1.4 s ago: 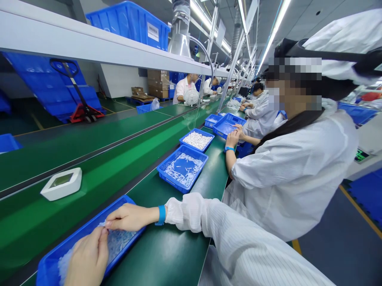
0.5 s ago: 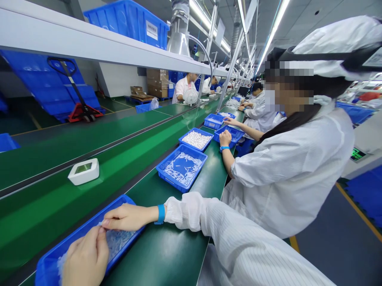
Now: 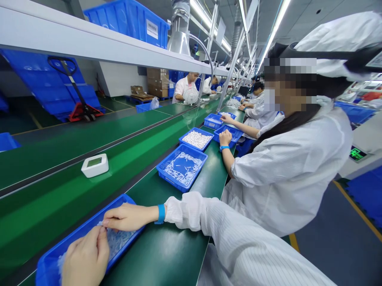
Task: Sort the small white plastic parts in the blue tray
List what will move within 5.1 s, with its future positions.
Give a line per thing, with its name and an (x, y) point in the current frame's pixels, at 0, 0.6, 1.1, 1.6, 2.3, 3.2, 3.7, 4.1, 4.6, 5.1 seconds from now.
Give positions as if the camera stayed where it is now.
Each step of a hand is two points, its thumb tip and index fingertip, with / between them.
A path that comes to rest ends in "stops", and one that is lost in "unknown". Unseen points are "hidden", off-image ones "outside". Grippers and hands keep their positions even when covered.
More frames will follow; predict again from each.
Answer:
small translucent white plastic part: (101, 224) (105, 221) (106, 219) (105, 221) (104, 221) (105, 221) (104, 220) (104, 221) (107, 219) (107, 218)
left hand: (105, 232)/(105, 235) (108, 229)/(108, 235) (110, 227)/(111, 233) (108, 228)/(110, 232) (108, 232)/(110, 232) (111, 229)/(110, 233) (110, 228)/(110, 233) (110, 228)/(110, 233) (113, 226)/(112, 230) (111, 226)/(113, 230)

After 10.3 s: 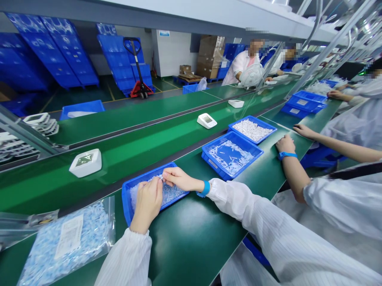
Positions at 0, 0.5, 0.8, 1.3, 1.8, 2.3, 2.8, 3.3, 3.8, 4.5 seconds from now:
small translucent white plastic part: (161, 176) (161, 178) (161, 177) (160, 177) (159, 178) (173, 160) hidden hidden hidden hidden
left hand: (160, 182)/(163, 187) (163, 183)/(164, 190) (163, 183)/(164, 189) (159, 181)/(161, 186) (160, 182)/(162, 186) (162, 183)/(161, 183) (160, 185)/(159, 185) (152, 189)/(153, 185) (150, 193)/(151, 187) (152, 197)/(153, 191)
right hand: (162, 174)/(166, 182) (160, 177)/(170, 182) (160, 178)/(169, 182) (161, 177)/(164, 178) (161, 178)/(162, 178) (174, 158)/(174, 161) (205, 150)/(206, 151) (164, 181)/(165, 182) (163, 181)/(163, 185) (163, 182)/(160, 185)

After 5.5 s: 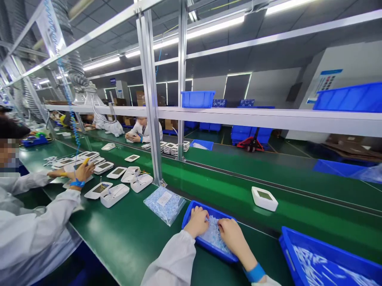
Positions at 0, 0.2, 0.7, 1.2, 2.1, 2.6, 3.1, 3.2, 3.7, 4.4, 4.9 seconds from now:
left hand: (206, 223)/(209, 220) (205, 223)/(208, 221) (205, 221)/(207, 220) (207, 219)/(208, 218) stops
right hand: (222, 225)/(218, 228) (221, 223)/(217, 224) (221, 224)/(220, 223) (228, 216)/(227, 219) (220, 222)/(221, 222) (223, 221)/(221, 222) (223, 221)/(220, 220) (223, 220)/(220, 219) (221, 220)/(219, 219) (213, 220)/(217, 213) (231, 228)/(232, 230)

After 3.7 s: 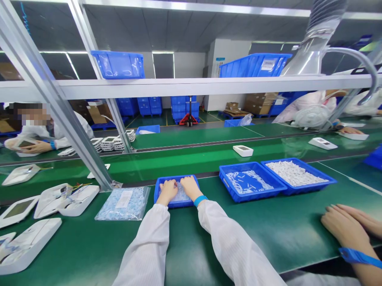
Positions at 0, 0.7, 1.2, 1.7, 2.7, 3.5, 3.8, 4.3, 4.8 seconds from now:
left hand: (175, 187)/(177, 187) (174, 188)/(177, 187) (175, 188)/(177, 187) (176, 186)/(177, 184) (178, 180)/(179, 180) stops
right hand: (185, 183)/(183, 184) (179, 188)/(181, 181) (194, 185)/(195, 185) (187, 182)/(184, 179) (179, 176)/(177, 179) (179, 174)/(182, 180) stops

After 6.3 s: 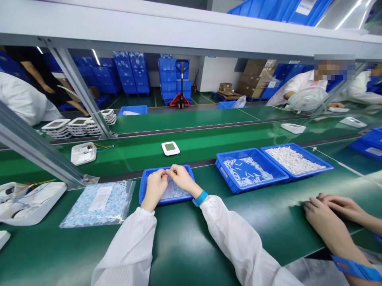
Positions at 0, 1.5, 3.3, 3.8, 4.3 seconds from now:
white monitor front cover with display window: (171, 148) (171, 148) (222, 141) (221, 135) (168, 127)
left hand: (166, 174)/(168, 176) (167, 175)/(170, 179) (221, 145)/(222, 141) (218, 138)/(225, 133) (168, 134)/(168, 125)

